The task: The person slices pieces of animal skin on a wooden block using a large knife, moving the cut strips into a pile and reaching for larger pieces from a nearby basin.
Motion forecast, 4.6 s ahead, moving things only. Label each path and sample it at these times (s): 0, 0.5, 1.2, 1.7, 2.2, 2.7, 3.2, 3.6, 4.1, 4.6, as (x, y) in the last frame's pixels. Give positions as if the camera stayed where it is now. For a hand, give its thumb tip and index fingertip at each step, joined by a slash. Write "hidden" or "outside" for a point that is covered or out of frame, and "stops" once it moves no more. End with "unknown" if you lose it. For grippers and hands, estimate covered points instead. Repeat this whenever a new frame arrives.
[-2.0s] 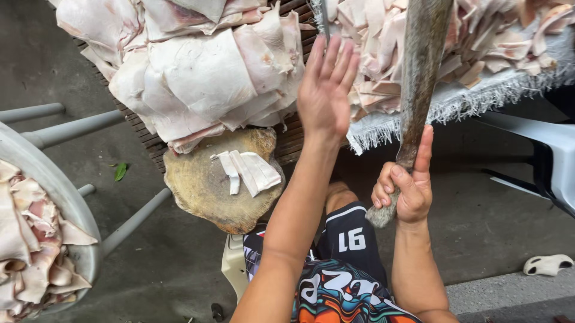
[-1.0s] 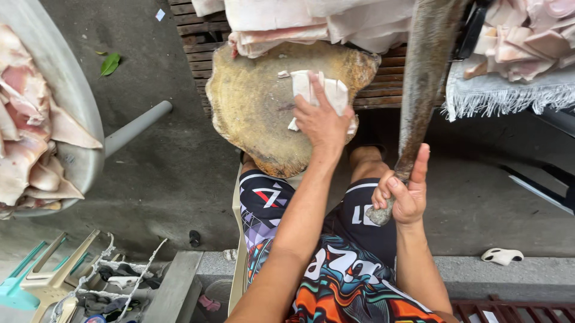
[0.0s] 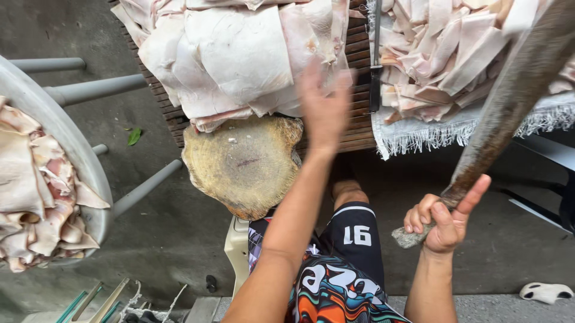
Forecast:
large machete-like knife: (510, 99) (379, 87) (327, 105) (305, 119) (305, 131) (298, 131) (303, 122) (296, 111) (277, 122) (294, 135)
square white piece of animal skin: (241, 54) (250, 58) (255, 147) (277, 110) (266, 113) (261, 119) (276, 119) (267, 131) (273, 130) (274, 134)
left hand: (347, 72)/(316, 57) (270, 69)/(253, 64) (249, 163)/(243, 142) (265, 87)/(262, 82) (245, 99)/(242, 90) (186, 105)/(202, 94) (264, 93)/(261, 87) (246, 132)/(243, 117) (247, 132)/(244, 118) (245, 138)/(241, 123)
right hand: (438, 206)/(487, 179) (369, 197)/(394, 160) (331, 187)/(346, 156) (319, 174)/(324, 146) (325, 176)/(324, 143) (330, 169)/(319, 143) (327, 170)/(323, 157) (325, 188)/(330, 166) (323, 215)/(325, 202) (322, 188)/(322, 166)

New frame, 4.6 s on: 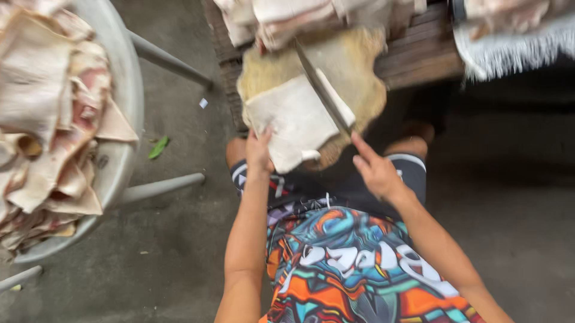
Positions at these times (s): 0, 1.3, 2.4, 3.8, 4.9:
large machete-like knife: (325, 97) (326, 94) (304, 103) (314, 97) (325, 80)
square white piece of animal skin: (298, 121) (297, 118) (291, 125) (295, 124) (308, 111)
left hand: (269, 129)/(265, 117) (283, 119)/(279, 107) (281, 120)/(278, 113) (270, 129)/(268, 121) (285, 110)/(283, 103)
right hand: (355, 155)/(354, 126) (354, 153)/(353, 127) (335, 168)/(329, 144) (350, 160)/(348, 134) (352, 143)/(351, 117)

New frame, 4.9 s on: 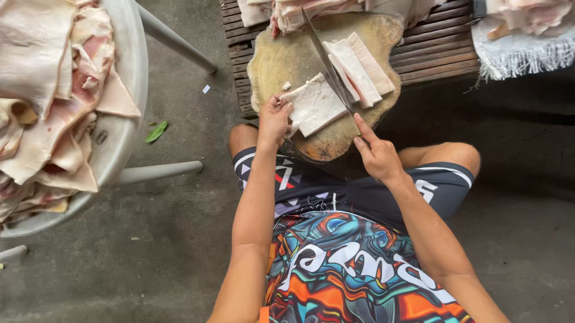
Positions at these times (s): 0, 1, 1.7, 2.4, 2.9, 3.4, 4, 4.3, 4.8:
large machete-like knife: (334, 74) (323, 95) (301, 105) (369, 61) (416, 59) (420, 52) (372, 72) (364, 90) outside
square white piece of animal skin: (314, 104) (306, 112) (308, 119) (311, 114) (348, 82) (349, 93) (340, 81) (337, 104) hidden
left hand: (290, 102)/(289, 95) (289, 102)/(291, 101) (288, 115)/(291, 117) (303, 117)/(290, 102) (332, 107)/(360, 65) (335, 103)/(350, 83) (339, 102)/(337, 79) (349, 110)/(341, 98) outside
right hand: (356, 140)/(357, 114) (351, 156)/(350, 131) (331, 169)/(331, 147) (376, 149)/(388, 120) (401, 145)/(422, 118) (403, 144)/(424, 116) (380, 169)/(392, 140) (385, 187)/(394, 155) outside

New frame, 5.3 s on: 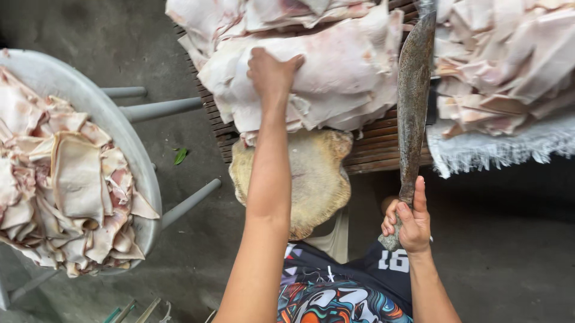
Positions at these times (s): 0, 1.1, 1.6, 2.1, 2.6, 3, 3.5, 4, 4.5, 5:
large machete-like knife: (413, 103) (366, 125) (315, 139) (315, 160) (319, 151) (317, 158) (316, 145) (302, 145) (314, 152) (327, 132)
oblong pinkish piece of animal skin: (310, 65) (299, 172) (293, 159) (294, 163) (296, 166) (295, 167) (290, 169) (288, 170) (289, 172) (283, 176)
left hand: (302, 60)/(259, 55) (278, 157)/(277, 139) (272, 144)/(269, 131) (269, 146)/(265, 133) (282, 146)/(279, 134) (273, 147)/(269, 136) stops
right hand: (401, 207)/(422, 179) (372, 209)/(384, 183) (343, 204)/(344, 180) (337, 211)/(334, 196) (342, 206)/(342, 188) (351, 238)/(353, 224) (342, 207)/(340, 187) (332, 205)/(331, 183) (337, 217)/(338, 209) (352, 194)/(357, 168)

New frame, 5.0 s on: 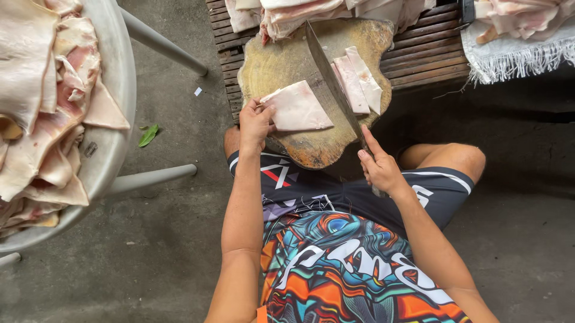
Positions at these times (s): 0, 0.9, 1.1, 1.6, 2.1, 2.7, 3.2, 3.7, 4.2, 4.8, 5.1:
large machete-like knife: (334, 85) (318, 83) (306, 101) (321, 86) (295, 107) (328, 95) (335, 82) (324, 84) (380, 82) (384, 81) (393, 77)
oblong pinkish piece of animal skin: (296, 109) (301, 110) (301, 111) (299, 115) (301, 119) (322, 107) (322, 107) (322, 107) (308, 110) (317, 100) (329, 91)
left hand: (274, 106)/(270, 98) (281, 112)/(278, 104) (281, 108)/(280, 101) (290, 106)/(286, 92) (282, 120)/(278, 114) (283, 124)/(280, 121) (289, 117)/(290, 117) (311, 109)/(300, 97) (298, 118)/(301, 110) (297, 110)/(306, 105) (307, 102)/(308, 83)
right hand: (361, 154)/(364, 128) (348, 180)/(356, 161) (335, 167)/(335, 147) (351, 161)/(351, 134) (334, 173)/(329, 149) (374, 206)/(388, 185) (370, 171)/(372, 141) (359, 180)/(363, 153) (380, 173)/(394, 147) (382, 165)/(395, 140) (387, 160)/(402, 134)

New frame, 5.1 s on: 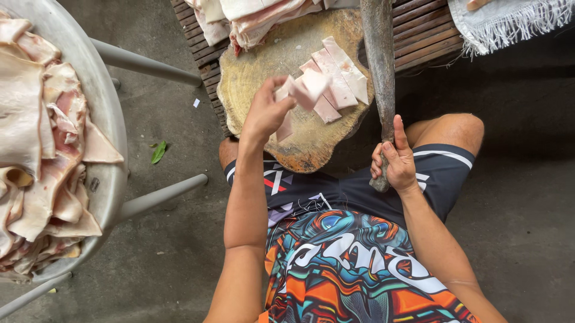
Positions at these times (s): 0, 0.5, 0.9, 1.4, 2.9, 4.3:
large machete-like knife: (380, 58) (310, 88) (303, 127) (298, 118) (346, 91) (350, 65)
oblong pinkish piece of animal skin: (301, 92) (275, 111) (278, 115) (285, 113) (306, 89) (318, 104)
left hand: (292, 101)/(290, 81) (265, 121)/(256, 110) (274, 119)/(266, 112) (279, 112)/(272, 106) (311, 107)/(295, 96) (296, 129)/(323, 86)
right hand: (386, 146)/(398, 117) (357, 171)/(353, 143) (367, 195)/(358, 168) (358, 180)/(348, 152) (376, 180)/(388, 140) (380, 123)/(367, 140)

